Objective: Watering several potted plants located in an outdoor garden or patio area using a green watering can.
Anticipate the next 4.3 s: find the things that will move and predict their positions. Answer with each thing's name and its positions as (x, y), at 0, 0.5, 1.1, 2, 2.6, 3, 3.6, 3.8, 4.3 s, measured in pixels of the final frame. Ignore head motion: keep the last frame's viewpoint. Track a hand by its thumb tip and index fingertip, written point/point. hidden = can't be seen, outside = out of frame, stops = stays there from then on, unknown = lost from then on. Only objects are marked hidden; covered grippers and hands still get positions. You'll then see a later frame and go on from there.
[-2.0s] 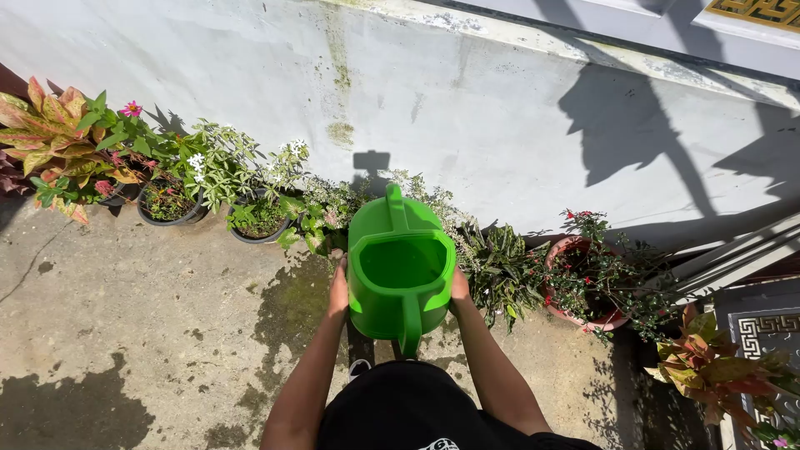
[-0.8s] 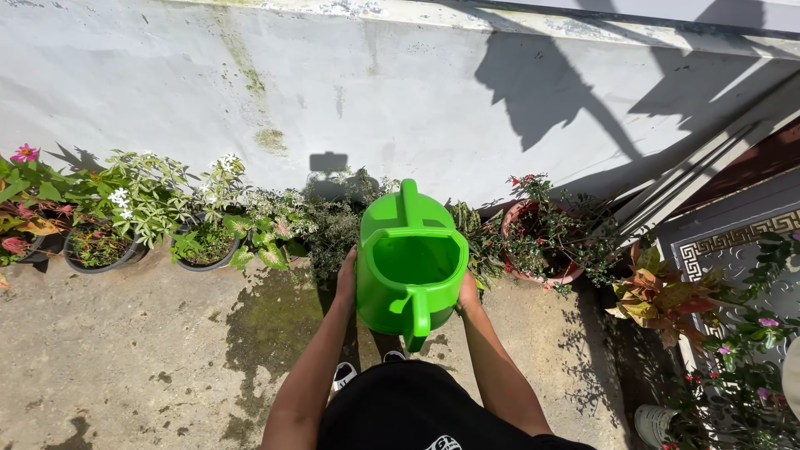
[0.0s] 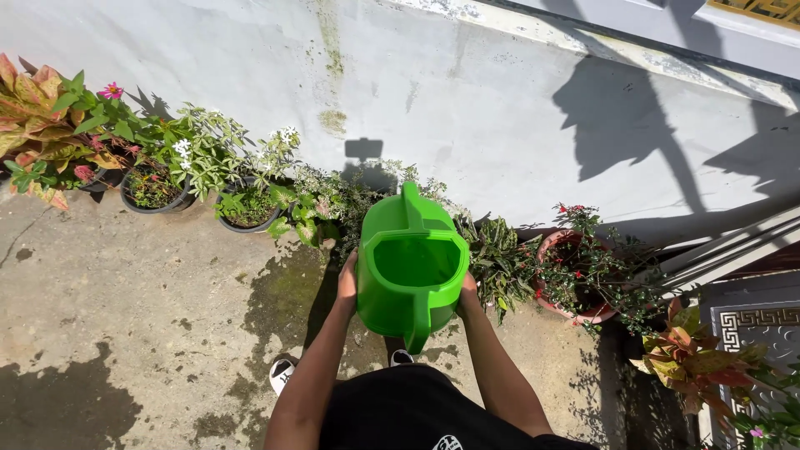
green watering can: (411, 264) (310, 261) (245, 265) (247, 219) (234, 217) (230, 217) (234, 214) (245, 208) (266, 208)
left hand: (353, 251)/(362, 245) (244, 255)/(258, 248) (179, 266)/(200, 256) (178, 218)/(195, 208) (168, 211)/(187, 203) (161, 210)/(180, 204) (167, 202)/(188, 198) (177, 193)/(198, 188) (207, 185)/(227, 184)
right hand: (453, 263)/(442, 258) (346, 257)/(338, 254) (285, 255)/(280, 251) (287, 208)/(280, 209) (275, 208)/(270, 206) (270, 210)/(266, 208) (272, 206)/(267, 202) (295, 205)/(289, 207) (308, 205)/(303, 207)

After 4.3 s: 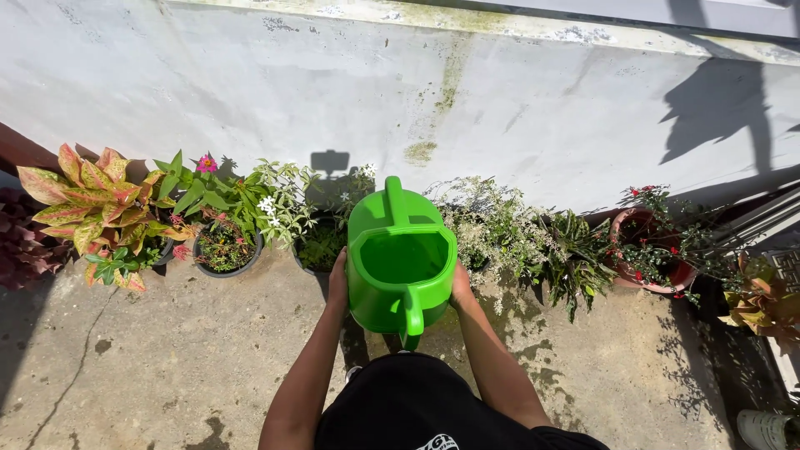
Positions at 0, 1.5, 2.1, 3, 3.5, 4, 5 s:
green watering can: (400, 260) (367, 263) (349, 268) (353, 278) (376, 271) (414, 271) (418, 268)
left hand: (341, 251)/(349, 243) (299, 268)/(309, 256) (284, 285)/(290, 272) (290, 293)/(296, 283) (314, 275)/(321, 265) (355, 259)/(362, 252) (360, 263)/(365, 254)
right hand: (446, 249)/(433, 252) (409, 248)/(398, 250) (390, 249)/(379, 250) (388, 259)/(379, 257) (417, 257)/(406, 257) (455, 265)/(445, 261) (461, 259)/(451, 260)

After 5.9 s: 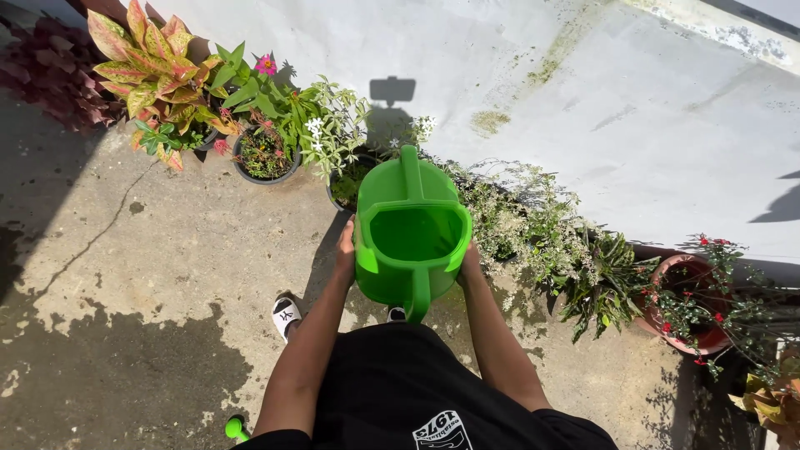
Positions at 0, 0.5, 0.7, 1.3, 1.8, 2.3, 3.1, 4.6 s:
green watering can: (411, 233) (326, 217) (291, 218) (254, 220) (251, 213) (243, 211) (258, 202) (252, 201)
left hand: (348, 220)/(357, 212) (258, 201)/(272, 194) (218, 199)/(238, 192) (181, 202)/(203, 195) (180, 196)/(202, 187) (176, 197)/(200, 189) (189, 184)/(213, 175) (183, 172)/(210, 169)
right hand: (459, 229)/(447, 224) (370, 216)/(362, 210) (340, 224)/(330, 215) (299, 222)/(295, 215) (291, 214)/(288, 206) (281, 209)/(278, 200) (301, 198)/(295, 193) (302, 205)/(294, 204)

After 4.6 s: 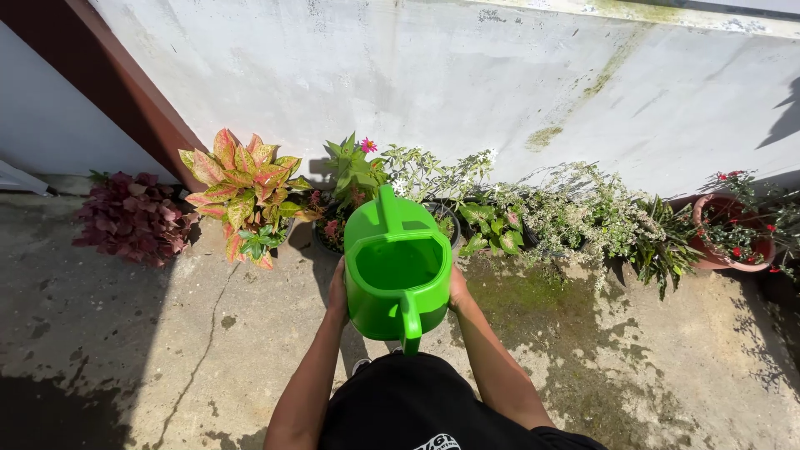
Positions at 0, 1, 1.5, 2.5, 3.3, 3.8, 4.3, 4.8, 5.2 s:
green watering can: (398, 266) (370, 277) (398, 270) (419, 274) (377, 278) (367, 283) (387, 272) (411, 265) (422, 262)
left hand: (340, 258)/(350, 251) (309, 277)/(322, 267) (337, 264)/(345, 256) (363, 261)/(373, 257) (316, 280)/(326, 270) (309, 288)/(321, 274) (327, 269)/(338, 262) (354, 253)/(364, 249) (367, 248)/(378, 245)
right hand: (440, 255)/(427, 258) (414, 261)/(402, 263) (437, 263)/(428, 263) (459, 270)/(449, 271) (418, 266)/(407, 264) (410, 265)/(399, 265) (430, 259)/(417, 264) (452, 259)/(440, 258) (465, 255)/(450, 259)

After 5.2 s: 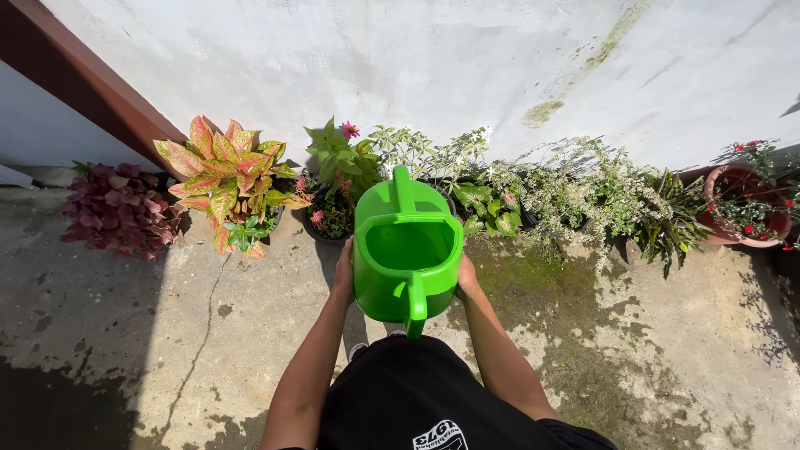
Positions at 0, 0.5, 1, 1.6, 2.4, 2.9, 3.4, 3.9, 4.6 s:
green watering can: (408, 249) (395, 248) (374, 260) (296, 269) (210, 292) (211, 272) (200, 262) (175, 252) (184, 242)
left hand: (348, 237)/(362, 233) (332, 245)/(347, 233) (312, 268)/(323, 256) (228, 277)/(245, 259) (135, 289)/(162, 277) (132, 269)/(168, 259) (123, 260)/(152, 247) (105, 248)/(137, 237) (111, 232)/(139, 224)
right hand: (452, 241)/(437, 244) (437, 235)/(426, 232) (412, 241)/(400, 243) (331, 256)/(323, 252) (245, 286)/(242, 277) (254, 262)/(249, 261) (242, 253)/(239, 253) (213, 240)/(211, 240) (227, 229)/(222, 233)

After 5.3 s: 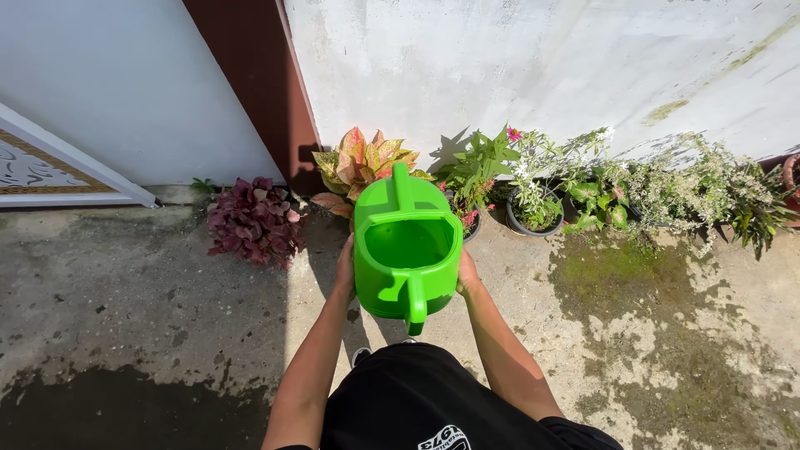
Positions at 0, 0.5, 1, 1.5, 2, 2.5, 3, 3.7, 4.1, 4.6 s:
green watering can: (408, 246) (388, 252) (385, 258) (405, 257) (416, 254) (408, 256) (395, 262) (415, 248) (424, 242) (417, 242)
left hand: (350, 235)/(358, 232) (329, 248)/(337, 238) (326, 255)/(334, 246) (348, 248)/(355, 242) (360, 241)/(369, 237) (351, 248)/(360, 240) (339, 259)/(348, 254) (356, 238)/(362, 231) (366, 229)/(369, 223) (358, 234)/(362, 226)
right hand: (454, 234)/(435, 239) (433, 236)/(417, 240) (428, 242)/(412, 244) (451, 245)/(433, 249) (462, 246)/(443, 248) (454, 242)/(434, 247) (438, 245)/(420, 253) (454, 239)/(441, 241) (463, 236)/(449, 238) (458, 232)/(443, 235)

